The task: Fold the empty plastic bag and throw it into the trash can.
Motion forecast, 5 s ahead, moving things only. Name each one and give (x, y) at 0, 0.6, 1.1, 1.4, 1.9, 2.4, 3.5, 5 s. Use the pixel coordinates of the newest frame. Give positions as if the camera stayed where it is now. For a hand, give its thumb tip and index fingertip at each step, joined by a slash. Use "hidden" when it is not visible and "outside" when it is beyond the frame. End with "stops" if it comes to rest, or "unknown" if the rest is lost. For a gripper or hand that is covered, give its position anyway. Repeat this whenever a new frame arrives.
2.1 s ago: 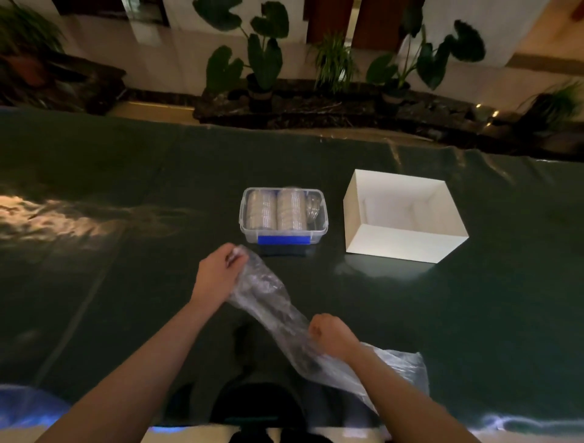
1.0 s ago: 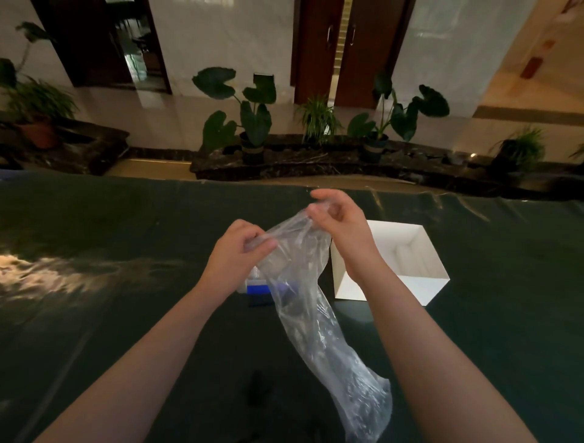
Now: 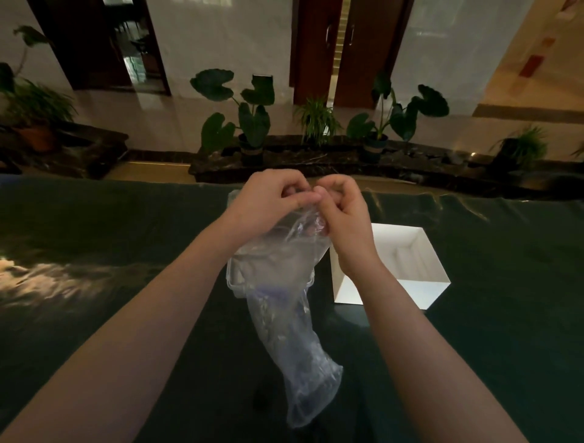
clear plastic bag: (283, 297) (282, 275) (264, 278) (267, 284) (257, 287) (256, 298) (302, 273) (286, 285)
left hand: (320, 194)/(312, 196) (255, 125)/(257, 138) (199, 163)/(205, 170) (164, 185)/(170, 188) (134, 189)/(141, 189) (179, 185)/(183, 185) (277, 279)/(283, 280) (248, 235)/(250, 230)
right hand: (314, 190)/(315, 184) (298, 287)/(292, 287) (340, 309)/(339, 321) (366, 320)/(363, 327) (377, 319)/(374, 326) (358, 319)/(363, 315) (332, 213)/(315, 225) (320, 237)/(318, 242)

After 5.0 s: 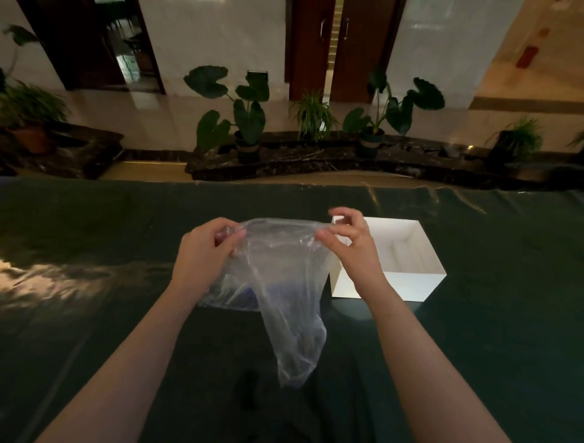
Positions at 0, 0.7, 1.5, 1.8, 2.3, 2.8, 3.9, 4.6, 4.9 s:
clear plastic bag: (281, 279) (298, 293) (311, 290) (292, 281) (282, 293) (281, 308) (296, 323) (286, 322) (293, 325)
left hand: (242, 230)/(244, 225) (281, 256)/(248, 211) (303, 290)/(294, 266) (269, 272)/(277, 262) (269, 277)/(270, 252) (246, 270)/(254, 276) (270, 312)/(264, 278) (275, 316)/(274, 298) (263, 315)/(273, 306)
right hand: (314, 230)/(312, 235) (326, 214)/(312, 220) (352, 211)/(344, 223) (337, 233)/(335, 227) (311, 270)/(305, 263) (325, 285)/(321, 297) (314, 306)/(310, 298) (298, 319)/(292, 306) (307, 302)/(300, 311)

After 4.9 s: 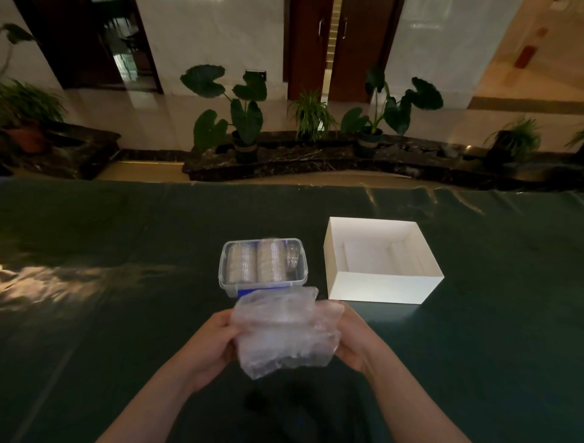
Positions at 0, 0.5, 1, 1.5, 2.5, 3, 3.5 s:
clear plastic bag: (287, 331) (291, 336) (356, 321) (439, 410) outside outside outside
left hand: (255, 321)/(266, 312) (263, 333)/(273, 325) (344, 363)/(354, 342) (375, 434)/(416, 416) outside outside outside
right hand: (301, 307)/(294, 316) (330, 322)/(320, 328) (350, 345)/(351, 326) (429, 430)/(431, 424) outside outside outside

